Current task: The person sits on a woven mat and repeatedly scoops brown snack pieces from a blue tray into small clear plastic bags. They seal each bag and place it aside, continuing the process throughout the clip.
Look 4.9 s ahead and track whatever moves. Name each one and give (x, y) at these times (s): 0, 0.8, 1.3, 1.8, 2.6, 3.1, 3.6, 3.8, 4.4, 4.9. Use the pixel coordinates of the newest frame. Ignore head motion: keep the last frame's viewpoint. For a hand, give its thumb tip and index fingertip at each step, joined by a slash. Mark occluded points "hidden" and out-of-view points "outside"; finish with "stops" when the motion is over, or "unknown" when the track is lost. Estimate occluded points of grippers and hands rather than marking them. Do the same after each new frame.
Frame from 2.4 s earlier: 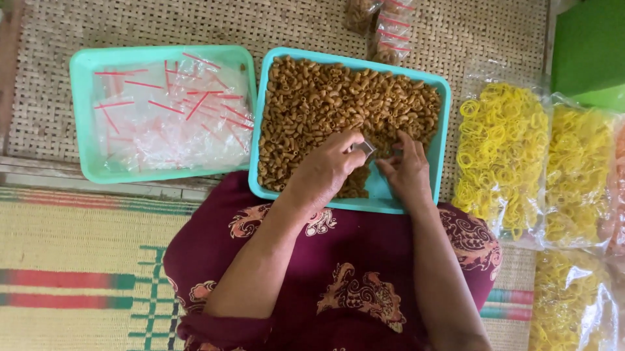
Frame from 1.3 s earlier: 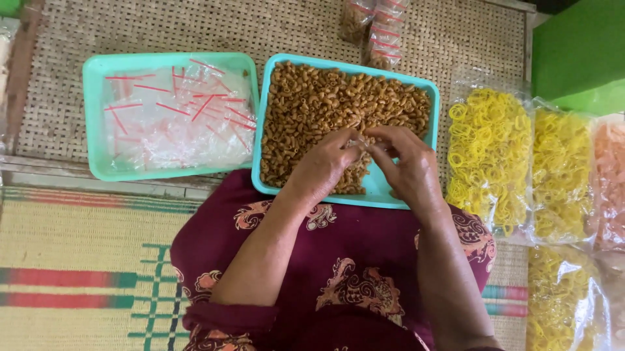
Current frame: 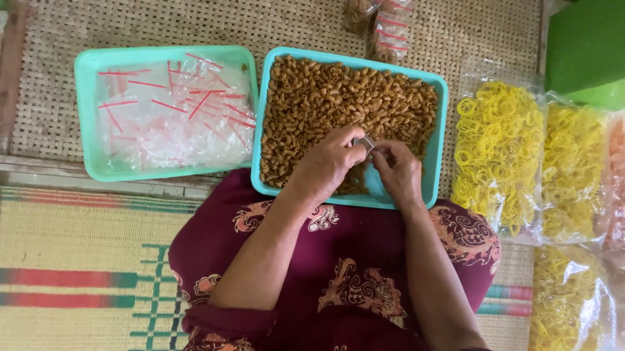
right hand: (374, 152)/(376, 146) (365, 179)/(382, 146) (364, 152)/(369, 137) (371, 149)/(376, 135) (362, 166)/(383, 132) (366, 152)/(372, 143) (363, 142)/(365, 128) (384, 151)/(392, 129) (362, 156)/(372, 137) (389, 144)/(391, 134)

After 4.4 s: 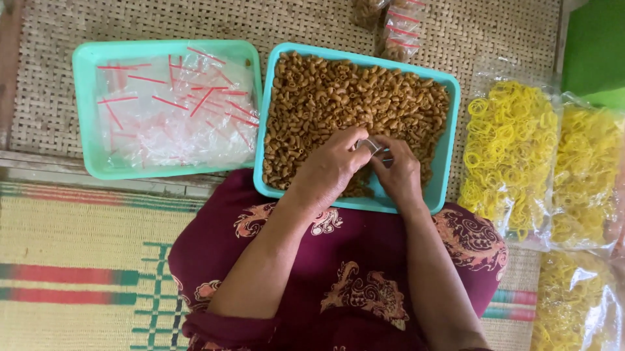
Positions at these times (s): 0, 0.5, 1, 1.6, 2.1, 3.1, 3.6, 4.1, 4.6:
small clear zip bag with red strip: (368, 151) (370, 155) (367, 154) (368, 153) (362, 164) (365, 155) (364, 155) (362, 162) (374, 169)
left hand: (362, 160)/(366, 160) (362, 157)/(360, 169) (363, 157)/(363, 164) (366, 157)/(361, 163) (360, 162)/(352, 180) (367, 157)/(351, 167) (363, 153)/(343, 167) (354, 154)/(353, 167) (374, 175)/(369, 173)
right hand: (368, 157)/(379, 137) (396, 147)/(399, 137) (398, 149)/(410, 120) (381, 147)/(382, 131) (379, 164)/(379, 159) (377, 181)/(387, 148) (372, 162)/(374, 156) (369, 150)/(367, 138) (387, 166)/(385, 161)

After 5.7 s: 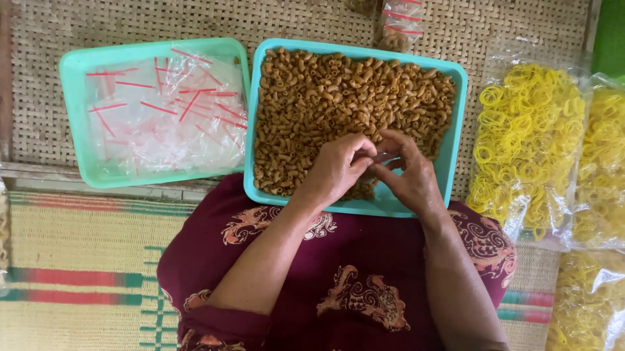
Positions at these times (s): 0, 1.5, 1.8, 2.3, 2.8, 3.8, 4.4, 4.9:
small clear zip bag with red strip: (372, 168) (369, 163) (370, 164) (373, 164) (381, 144) outside (364, 4) (364, 4)
left hand: (375, 163)/(376, 156) (369, 149)/(369, 150) (364, 147)/(365, 149) (365, 149)/(363, 154) (353, 140)/(360, 133) (368, 158)/(370, 153) (364, 158)/(366, 140) (250, 97)/(255, 80)
right hand: (372, 168)/(384, 130) (379, 149)/(380, 155) (378, 149)/(379, 154) (380, 156)/(380, 149) (403, 139)/(400, 127) outside (399, 38)/(394, 31) (415, 163)/(410, 156)

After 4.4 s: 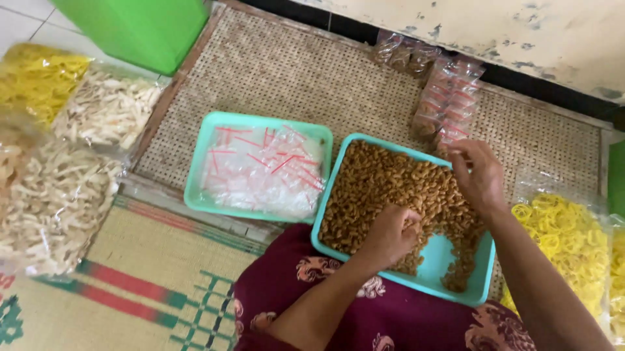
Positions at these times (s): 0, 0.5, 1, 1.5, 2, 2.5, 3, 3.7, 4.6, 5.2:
small clear zip bag with red strip: hidden hidden hidden hidden (287, 168) (340, 170) (408, 252) (418, 255) (423, 245) (424, 246)
left hand: (417, 233)/(420, 220) (329, 169)/(336, 158) (282, 182)/(275, 170) (278, 169)/(274, 162) (285, 180)/(282, 165) (338, 179)/(334, 175) (410, 254)/(400, 250) (411, 252)/(428, 234) (402, 247)/(400, 241) (400, 265)/(395, 260)
right hand: (453, 152)/(451, 147) (458, 250)/(453, 242) (454, 248)/(451, 242) (455, 252)/(452, 244) (447, 253)/(445, 244) (447, 256)/(444, 246) (438, 271)/(448, 254) (423, 263)/(425, 258) (448, 251)/(442, 250) (452, 250)/(447, 250)

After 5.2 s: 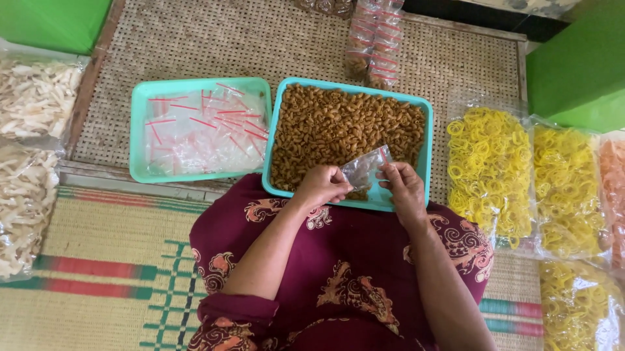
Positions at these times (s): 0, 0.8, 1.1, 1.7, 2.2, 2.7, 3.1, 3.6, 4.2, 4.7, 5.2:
small clear zip bag with red strip: (366, 168) (356, 174) (362, 167) (349, 154) (350, 152) (353, 163) (346, 160) stops
left hand: (348, 189)/(344, 187) (352, 175)/(353, 166) (355, 173)/(357, 171) (339, 156)/(336, 163) (341, 153)/(341, 159) (342, 161)/(344, 171) (345, 164)/(352, 173) (339, 152)/(331, 166) (340, 155)/(333, 166) (338, 155)/(333, 170) (340, 158)/(341, 168)
right hand: (391, 165)/(387, 167) (359, 173)/(357, 172) (363, 165)/(361, 166) (368, 199)/(382, 161) (357, 177)/(362, 159) (375, 171)/(376, 160) (356, 160)/(348, 153) (372, 198)/(379, 170) (356, 180)/(361, 158) (366, 169)/(365, 161) (351, 159)/(346, 148)

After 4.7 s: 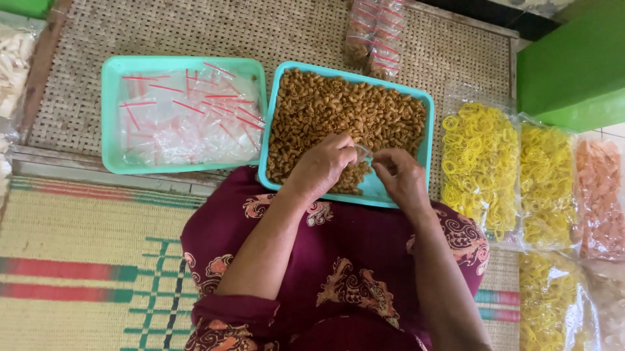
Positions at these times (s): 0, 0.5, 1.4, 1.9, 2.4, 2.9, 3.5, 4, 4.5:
small clear zip bag with red strip: (360, 157) (358, 156) (355, 148) (357, 154) (356, 152) (356, 145) (357, 148) stops
right hand: (372, 165)/(372, 156) (364, 155)/(359, 144) (353, 175)/(363, 148) (371, 173)/(370, 167) (356, 149)/(354, 137) (357, 186)/(374, 155) (358, 168)/(359, 156) (369, 154)/(363, 147) (379, 178)/(380, 164)

